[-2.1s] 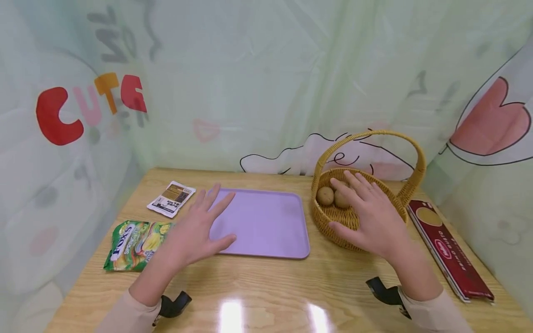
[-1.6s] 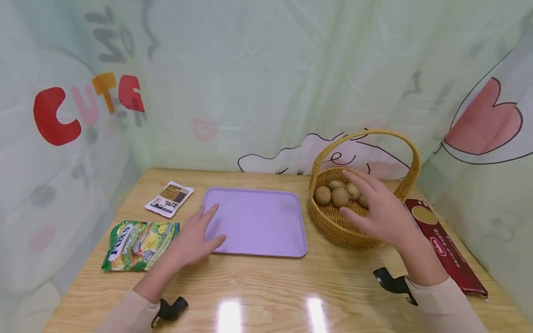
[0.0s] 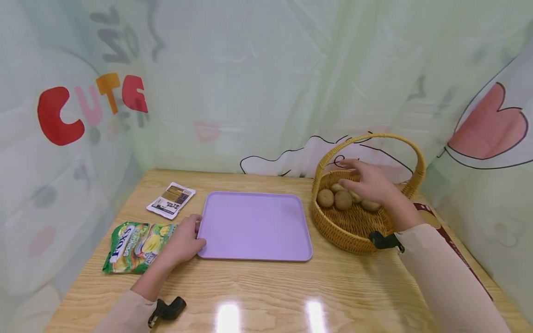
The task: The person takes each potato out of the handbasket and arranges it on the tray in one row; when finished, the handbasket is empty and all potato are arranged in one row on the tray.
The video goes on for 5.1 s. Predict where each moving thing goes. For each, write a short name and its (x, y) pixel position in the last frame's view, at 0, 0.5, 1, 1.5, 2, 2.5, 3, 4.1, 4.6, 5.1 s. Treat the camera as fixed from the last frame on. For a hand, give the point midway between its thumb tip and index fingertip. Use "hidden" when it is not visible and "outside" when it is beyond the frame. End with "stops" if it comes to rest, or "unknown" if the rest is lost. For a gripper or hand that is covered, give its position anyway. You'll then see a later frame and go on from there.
large brown potato: (326, 198) (326, 198) (326, 198) (325, 199) (325, 203) (325, 203) (333, 199) (347, 195) (330, 197) (302, 191)
right hand: (351, 172) (343, 178) (336, 188) (335, 196) (332, 202) (332, 199) (339, 194) (357, 188) (341, 191) (313, 185)

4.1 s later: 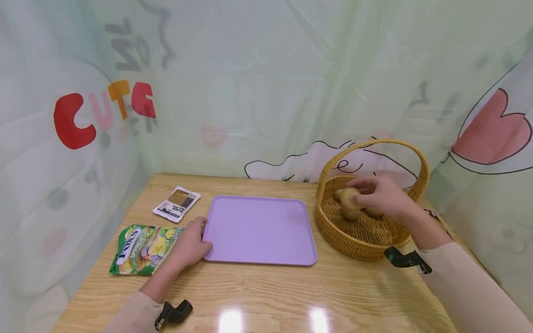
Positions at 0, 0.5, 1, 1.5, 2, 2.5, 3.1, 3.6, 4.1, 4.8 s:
large brown potato: (351, 199) (334, 200) (306, 195) (283, 188) (263, 189) (242, 196) (229, 201) (223, 205) (227, 205) (227, 205)
right hand: (360, 192) (344, 195) (317, 189) (294, 181) (274, 183) (253, 190) (241, 194) (234, 196) (240, 194) (258, 193)

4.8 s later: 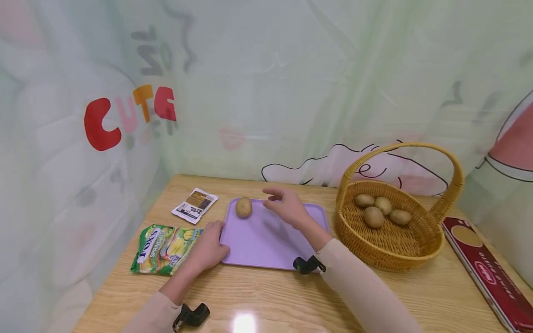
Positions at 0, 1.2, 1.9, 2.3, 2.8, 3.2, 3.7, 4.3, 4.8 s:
round brown potato: (374, 217) (374, 217) (374, 217) (374, 217) (374, 217) (374, 217) (370, 217) (366, 218) (368, 205)
right hand: (275, 196) (321, 201) (361, 201) (384, 192) (390, 188) (384, 201) (380, 210) (374, 214) (378, 201)

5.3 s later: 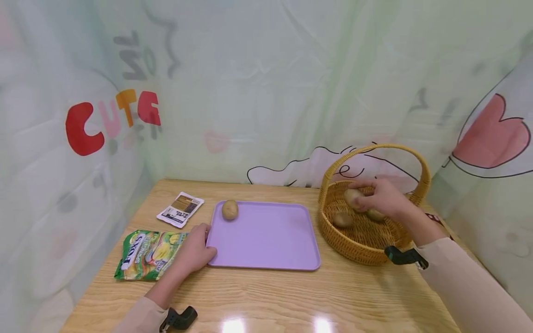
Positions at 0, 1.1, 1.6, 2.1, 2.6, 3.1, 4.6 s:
round brown potato: (354, 198) (320, 202) (294, 203) (277, 205) (260, 208) (251, 208) (251, 209)
right hand: (363, 195) (329, 200) (304, 201) (286, 201) (270, 204) (262, 202) (267, 201)

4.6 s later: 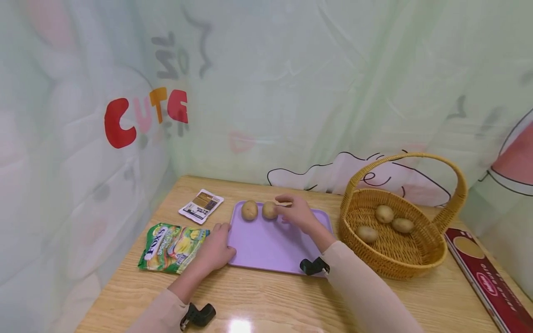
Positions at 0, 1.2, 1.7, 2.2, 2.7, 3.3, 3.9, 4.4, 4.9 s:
small oval potato: (366, 234) (366, 234) (366, 234) (366, 234) (366, 234) (366, 232) (366, 225) (373, 212) (373, 212)
right hand: (287, 203) (325, 206) (355, 201) (370, 200) (373, 207) (373, 229) (373, 221) (380, 205) (381, 203)

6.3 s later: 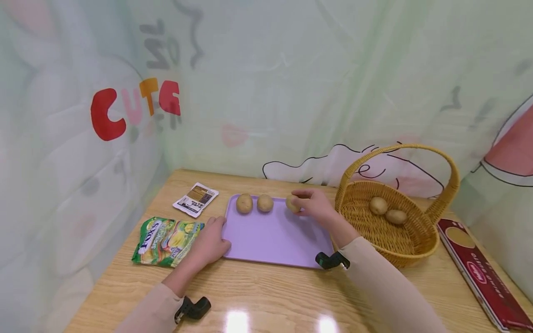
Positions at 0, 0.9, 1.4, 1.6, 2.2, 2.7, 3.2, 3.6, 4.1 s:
small oval potato: (294, 203) (281, 205) (273, 205) stops
right hand: (304, 197) (291, 197) (283, 197) (282, 198) (291, 197) (305, 197) (323, 198) (343, 197) (367, 189)

